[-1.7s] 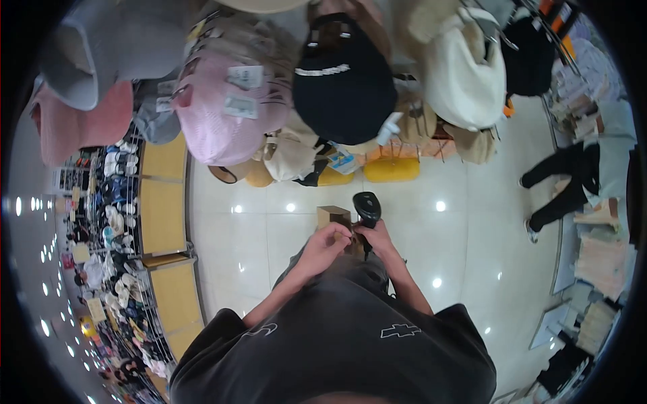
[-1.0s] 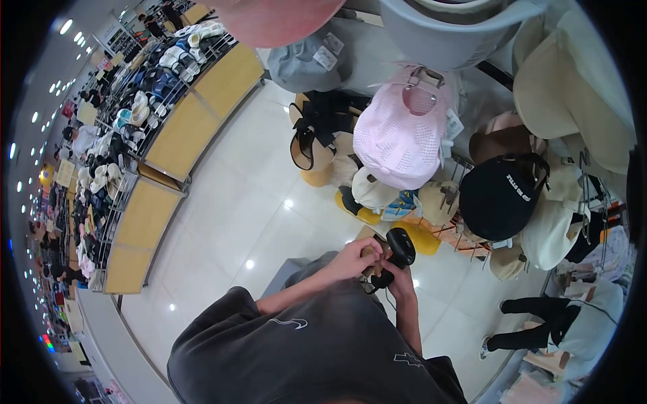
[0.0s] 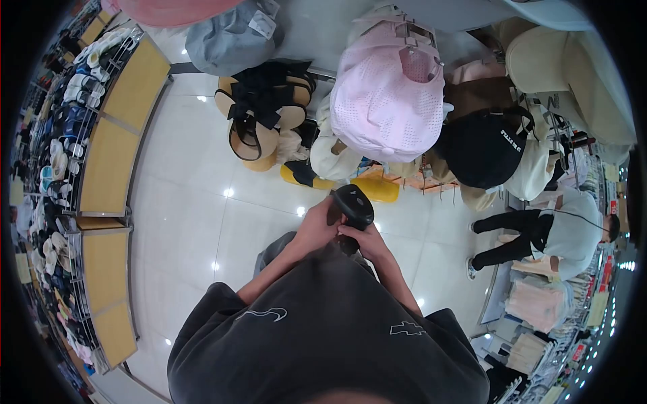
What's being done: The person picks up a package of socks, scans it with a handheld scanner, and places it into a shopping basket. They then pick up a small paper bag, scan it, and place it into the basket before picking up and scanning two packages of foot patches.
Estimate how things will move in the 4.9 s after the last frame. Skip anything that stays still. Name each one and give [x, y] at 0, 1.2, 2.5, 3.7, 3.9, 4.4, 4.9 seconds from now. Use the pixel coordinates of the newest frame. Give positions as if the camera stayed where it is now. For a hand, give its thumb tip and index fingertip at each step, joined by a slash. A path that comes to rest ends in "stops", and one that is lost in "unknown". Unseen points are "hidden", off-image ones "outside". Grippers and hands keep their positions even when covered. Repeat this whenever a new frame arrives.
black handheld barcode scanner: [353, 207] [343, 196] [393, 218] [391, 229] [396, 230] [396, 232] [400, 233]
small brown paper bag: [335, 214] hidden [370, 215] [381, 236] [387, 234] stops
orange insole package: hidden hidden hidden hidden hidden [376, 181] [374, 203]
left hand: [344, 218]/[340, 203] [320, 212]/[324, 202] [358, 234]/[362, 228] [348, 194]/[339, 189] [366, 181]/[355, 169] [371, 182]/[367, 177] [365, 189]/[364, 185]
right hand: [341, 229]/[342, 219] [327, 214]/[329, 205] [380, 225]/[382, 224] [384, 237]/[386, 231] [389, 238]/[390, 233] stops

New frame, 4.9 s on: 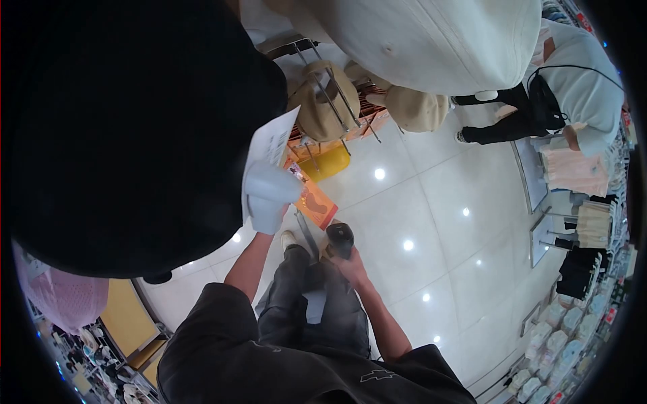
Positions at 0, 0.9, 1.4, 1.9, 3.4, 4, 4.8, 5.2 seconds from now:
black handheld barcode scanner: [341, 239] [341, 244] [337, 244] [343, 251] [352, 308] [293, 327] [267, 306] [263, 337]
small brown paper bag: [326, 249] [329, 251] [321, 244] [325, 254] hidden [277, 340] [253, 328] [248, 351]
orange insole package: [311, 198] hidden hidden [301, 202] [268, 295] [237, 281] [194, 296] [198, 294]
orange insole package: hidden hidden hidden hidden [271, 298] [240, 283] [198, 300] [201, 297]
orange insole package: hidden hidden hidden hidden [273, 300] [242, 285] [201, 302] [204, 299]
left hand: [289, 193]/[287, 188] [281, 167]/[272, 162] [286, 166]/[276, 163] [279, 178]/[274, 172] [256, 248]/[272, 256] [229, 269]/[261, 258] [194, 281]/[213, 295] [196, 277]/[214, 290]
right hand: [333, 257]/[335, 247] [334, 258]/[336, 251] [331, 259]/[333, 252] [335, 266]/[337, 258] [358, 333]/[351, 316] [300, 354]/[292, 327] [259, 334]/[262, 316] [256, 359]/[259, 346]

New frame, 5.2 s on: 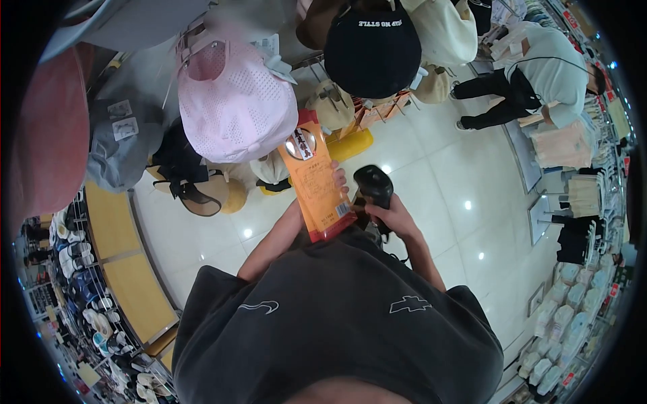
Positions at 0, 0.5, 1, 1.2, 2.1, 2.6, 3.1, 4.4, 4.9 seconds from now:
black handheld barcode scanner: [374, 187] [390, 165] hidden hidden [436, 177] [435, 179] [427, 177] [335, 156] [380, 200]
small brown paper bag: [359, 207] hidden hidden hidden [345, 188] [341, 191] [337, 183] [294, 202] [340, 206]
orange insole package: [315, 177] [361, 170] [370, 173] [369, 172] [405, 168] [402, 173] [401, 169] [317, 161] [291, 216]
orange insole package: [317, 179] [359, 171] [367, 175] [366, 174] [405, 168] [403, 171] [403, 167] [331, 147] [338, 191]
orange insole package: [319, 180] [359, 175] [367, 180] [366, 181] [401, 170] [398, 173] [400, 170] [344, 136] [364, 164]
left hand: [318, 162]/[332, 169] [344, 169]/[351, 167] [352, 186]/[359, 173] [349, 181]/[352, 170] [326, 188]/[323, 180] [295, 170]/[309, 183] [345, 209]/[353, 196] [357, 213]/[351, 206] [328, 228]/[325, 227]
right hand: [367, 209]/[366, 202] [364, 184]/[370, 163] [380, 189]/[372, 169] [379, 189]/[370, 167] [413, 168]/[412, 158] [411, 168]/[412, 161] [403, 165]/[414, 164] [331, 153]/[328, 162] [372, 204]/[374, 206]

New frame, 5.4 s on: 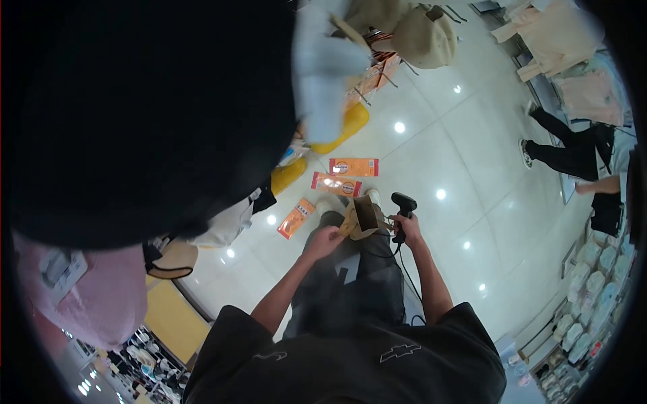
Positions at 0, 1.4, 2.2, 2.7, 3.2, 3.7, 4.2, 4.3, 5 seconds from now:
black handheld barcode scanner: [404, 208] [387, 148] [388, 146] [383, 146] [402, 152] [392, 159] [397, 154] [397, 154] [412, 168]
small brown paper bag: [364, 217] [379, 143] [374, 147] [368, 150] [380, 154] [402, 173] [363, 145] [363, 145] [374, 148]
orange insole package: [296, 218] [296, 218] [296, 218] [296, 218] [296, 218] [293, 221] [290, 224] [287, 229] [299, 216]
orange insole package: [337, 185] [337, 185] [339, 184] [334, 190] [353, 175] [375, 169] [373, 155] [371, 152] [391, 169]
orange insole package: [354, 167] [354, 189] [334, 180] [326, 186] [356, 171] [373, 155] [380, 144] [380, 144] [397, 158]
left hand: [341, 235]/[339, 233] [353, 188]/[353, 184] [349, 184]/[350, 181] [339, 197]/[341, 193] [361, 172]/[355, 170] [368, 159]/[370, 156] [303, 216]/[296, 207] [304, 218]/[294, 207] [302, 214]/[302, 212]
right hand: [395, 216]/[399, 216] [381, 154]/[381, 153] [380, 152]/[382, 153] [375, 153]/[376, 152] [392, 158]/[396, 159] [381, 168]/[384, 164] [385, 161]/[390, 159] [385, 160]/[389, 159] [398, 172]/[403, 173]

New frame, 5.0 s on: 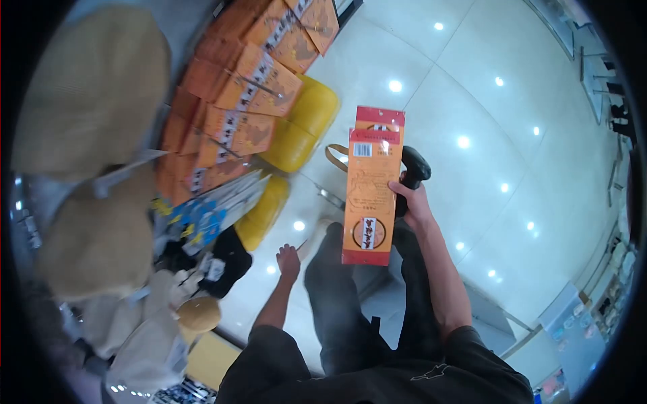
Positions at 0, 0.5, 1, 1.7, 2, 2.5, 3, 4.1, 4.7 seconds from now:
black handheld barcode scanner: [413, 169] [531, 253] hidden hidden hidden hidden hidden hidden hidden
orange insole package: [298, 248] [403, 294] outside outside outside outside outside hidden hidden
orange insole package: [371, 197] [471, 350] hidden hidden hidden hidden hidden hidden hidden
orange insole package: [377, 169] [473, 281] hidden hidden hidden hidden hidden hidden hidden
left hand: [293, 256]/[292, 253] outside unknown
right hand: [390, 184]/[400, 181] [495, 282]/[497, 269] [596, 329]/[572, 330] unknown

